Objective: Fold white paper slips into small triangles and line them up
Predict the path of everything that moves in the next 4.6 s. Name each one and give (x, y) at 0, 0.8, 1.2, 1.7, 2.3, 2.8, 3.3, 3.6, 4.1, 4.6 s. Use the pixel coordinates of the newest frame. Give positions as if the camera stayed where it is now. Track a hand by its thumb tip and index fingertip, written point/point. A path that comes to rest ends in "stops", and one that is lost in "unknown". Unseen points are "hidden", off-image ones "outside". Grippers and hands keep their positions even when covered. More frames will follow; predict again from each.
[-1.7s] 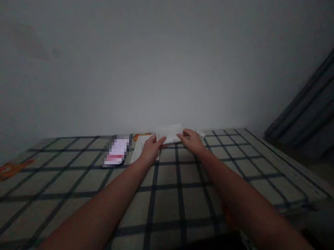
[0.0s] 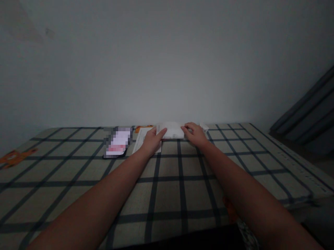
white printed paper slip: (171, 131) (172, 131) (173, 134) (172, 145) (176, 138) (178, 139) (178, 139) (177, 139) (176, 136) (175, 136)
left hand: (166, 130)/(167, 128) (168, 131)/(167, 130) (170, 135)/(170, 133) (171, 135)/(172, 138) (172, 134)/(173, 134) (173, 136)/(173, 137) (173, 136)/(173, 138) (173, 136)/(173, 138) (170, 133)/(171, 135) (170, 133)/(171, 134)
right hand: (183, 128)/(183, 131) (183, 128)/(183, 131) (184, 126)/(183, 127) (178, 133)/(178, 134) (180, 129)/(180, 130) (181, 129)/(180, 130) (181, 129)/(179, 130) (181, 129)/(179, 130) (181, 127)/(183, 132) (184, 125)/(183, 129)

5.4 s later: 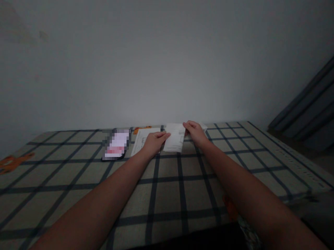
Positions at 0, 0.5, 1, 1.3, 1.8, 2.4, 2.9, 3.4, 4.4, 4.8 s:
white printed paper slip: (174, 138) (173, 135) (175, 132) (174, 128) (174, 129) (172, 125) (169, 128) (167, 128) (165, 128) (171, 135)
left hand: (170, 135)/(170, 135) (167, 132)/(168, 131) (170, 134)/(170, 135) (168, 132)/(168, 132) (171, 135)/(171, 136) (170, 133)/(168, 135) (168, 133)/(168, 134) (166, 131)/(167, 129) (164, 130)/(164, 127) (169, 135)/(170, 134)
right hand: (184, 123)/(186, 131) (179, 128)/(183, 132) (181, 125)/(184, 129) (180, 127)/(180, 131) (180, 127)/(183, 132) (179, 129)/(181, 133) (178, 131)/(177, 134) (177, 133)/(175, 131) (177, 135)/(174, 128) (178, 132)/(176, 130)

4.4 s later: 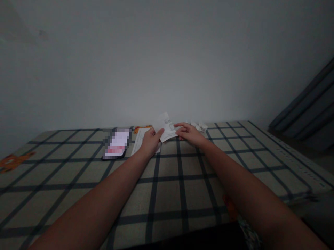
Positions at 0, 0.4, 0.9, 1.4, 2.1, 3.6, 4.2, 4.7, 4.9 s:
white printed paper slip: (165, 128) (171, 134) (172, 137) (171, 137) (172, 141) (172, 142) (173, 139) (172, 137) (172, 134)
left hand: (164, 130)/(164, 127) (169, 135)/(170, 133) stops
right hand: (177, 134)/(174, 127) (178, 131)/(176, 130) (178, 131)/(180, 133) (179, 130)/(177, 129) (178, 132)/(178, 132) (179, 130)/(177, 129) (179, 130)/(178, 131) stops

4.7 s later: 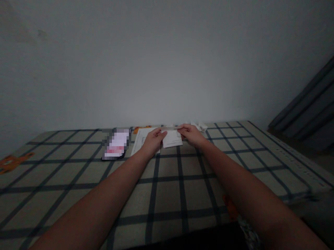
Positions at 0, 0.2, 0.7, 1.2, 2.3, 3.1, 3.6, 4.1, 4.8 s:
white printed paper slip: (172, 137) (172, 134) (171, 132) (172, 130) (172, 132) (172, 130) (169, 131) stops

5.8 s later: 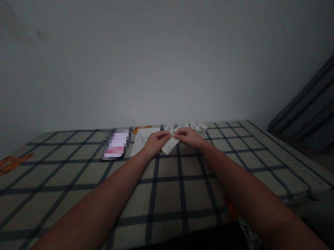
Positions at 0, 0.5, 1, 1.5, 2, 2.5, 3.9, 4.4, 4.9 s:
white printed paper slip: (170, 144) (170, 147) (167, 142) (167, 142) (168, 139) (168, 139) (173, 141) (173, 136) (172, 136)
left hand: (172, 136)/(172, 135) (172, 136)/(172, 137) (167, 133)/(167, 133) (166, 133)/(167, 132) (166, 131)/(166, 130) (165, 131)/(166, 130) (171, 134)/(171, 134) (171, 135)/(172, 138) (170, 135)/(171, 136)
right hand: (175, 137)/(176, 139) (174, 138)/(176, 141) (174, 136)/(174, 136) (173, 138)/(175, 138) (174, 135)/(172, 136) (174, 133)/(173, 135) (177, 131)/(177, 133) (177, 129)/(179, 133) (176, 132)/(178, 135)

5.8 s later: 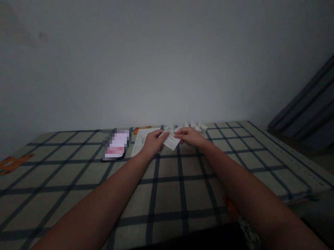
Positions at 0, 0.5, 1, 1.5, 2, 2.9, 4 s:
white printed paper slip: (172, 141) (173, 142) (174, 143) (176, 141) (176, 144) (176, 148) (174, 144)

